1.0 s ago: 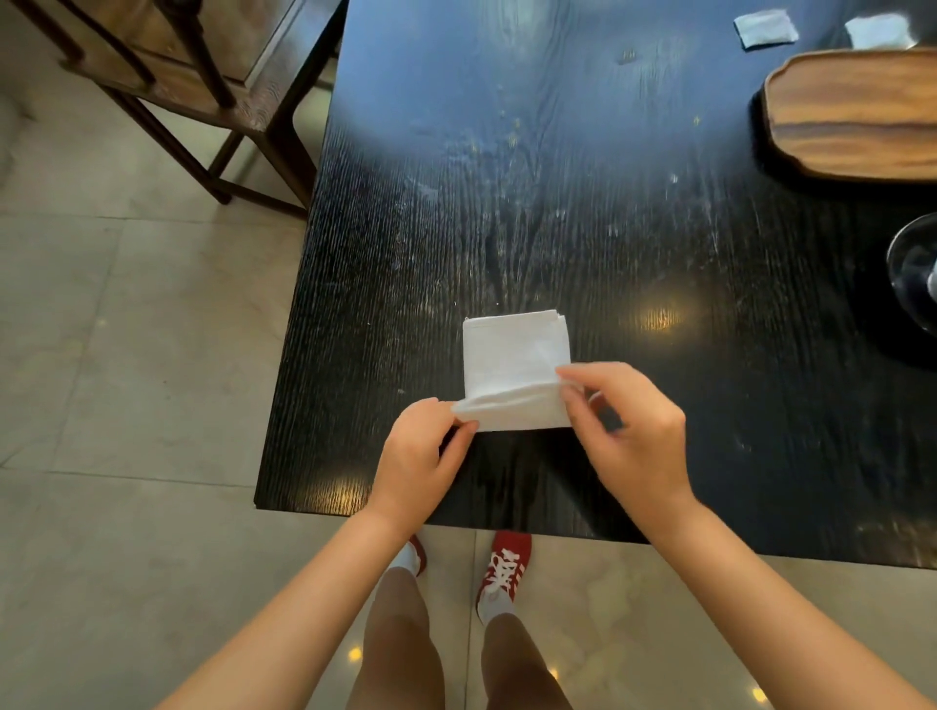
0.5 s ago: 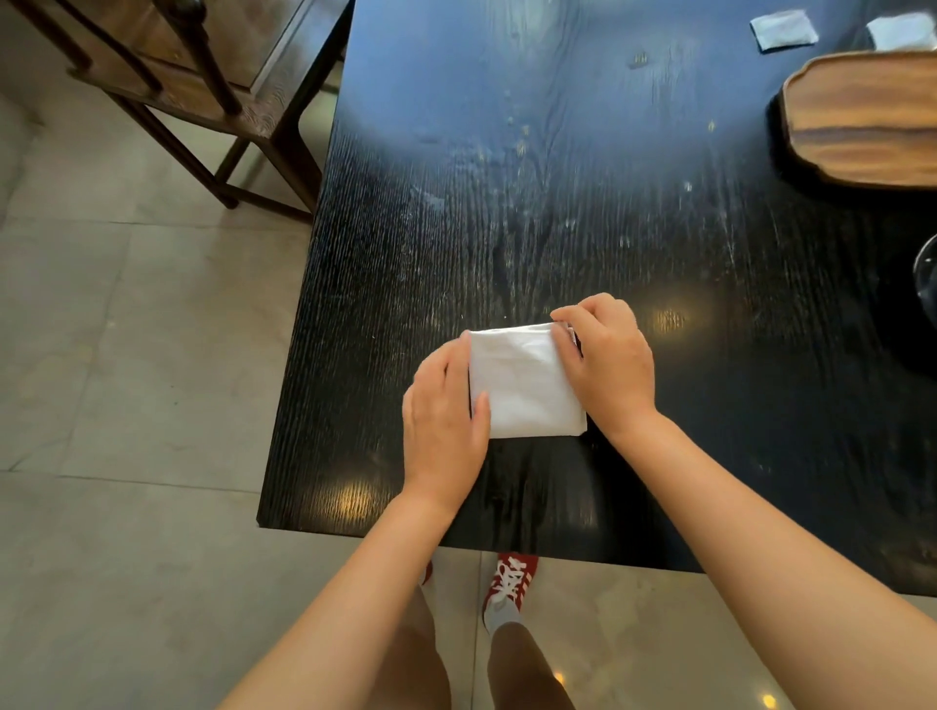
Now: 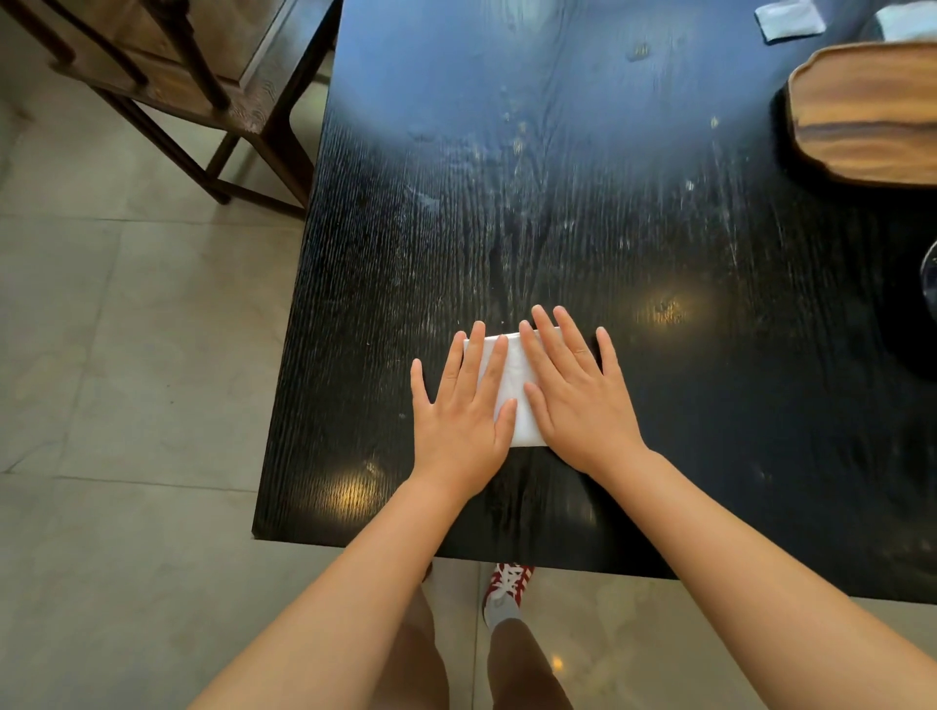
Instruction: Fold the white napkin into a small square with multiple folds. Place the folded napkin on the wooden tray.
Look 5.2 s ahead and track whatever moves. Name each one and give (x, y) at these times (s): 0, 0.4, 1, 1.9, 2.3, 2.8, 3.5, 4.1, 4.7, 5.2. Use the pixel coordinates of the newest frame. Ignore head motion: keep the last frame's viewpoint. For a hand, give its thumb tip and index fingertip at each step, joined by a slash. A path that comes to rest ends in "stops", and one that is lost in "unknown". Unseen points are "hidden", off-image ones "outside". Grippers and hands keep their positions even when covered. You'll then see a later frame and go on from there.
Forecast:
white napkin: (520, 388) (519, 390) (521, 395) (628, 481) (717, 441) (779, 293) outside outside outside outside
left hand: (505, 397)/(490, 337) (505, 399)/(487, 338) (482, 378)/(485, 372) (536, 450)/(534, 404) (594, 403)/(596, 360) (653, 281)/(652, 246) outside/(930, 75) (860, 107)/(881, 83) (898, 128)/(903, 56) (902, 114)/(886, 67)
right hand: (533, 378)/(534, 323) (533, 381)/(538, 323) (536, 382)/(552, 320) (671, 467)/(673, 451) (745, 431)/(751, 422) (816, 312)/(813, 305) outside outside outside/(936, 67) outside/(932, 63)

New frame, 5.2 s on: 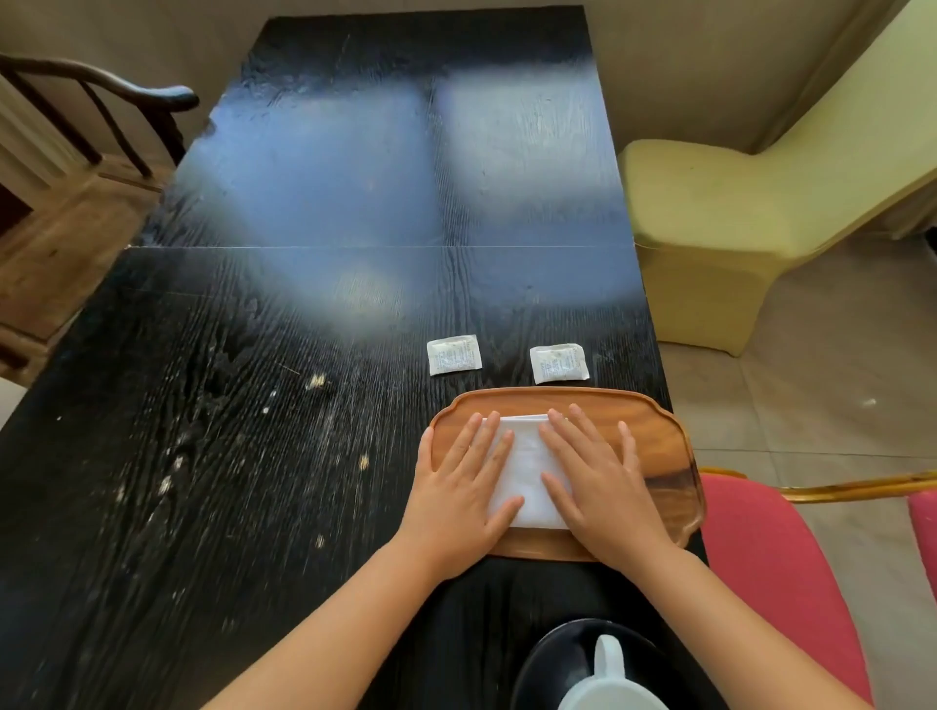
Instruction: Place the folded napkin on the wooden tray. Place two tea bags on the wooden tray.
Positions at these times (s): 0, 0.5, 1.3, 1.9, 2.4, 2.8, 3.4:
tea bag packet: (454, 354) (461, 353) (493, 370) (462, 422) hidden hidden hidden
tea bag packet: (559, 363) (556, 364) (512, 341) (491, 444) (515, 459) (625, 448) (625, 467)
left hand: (509, 482)/(501, 426) (447, 355)/(444, 322) (453, 331)/(476, 362) (469, 453)/(467, 436) (485, 472)/(493, 464) (591, 488)/(601, 466) (686, 549)/(652, 472)
right hand: (550, 462)/(547, 420) (560, 364)/(587, 345) (536, 343)/(530, 346) (500, 405)/(489, 380) (534, 422)/(526, 426) (650, 422)/(643, 421) (630, 444)/(626, 447)

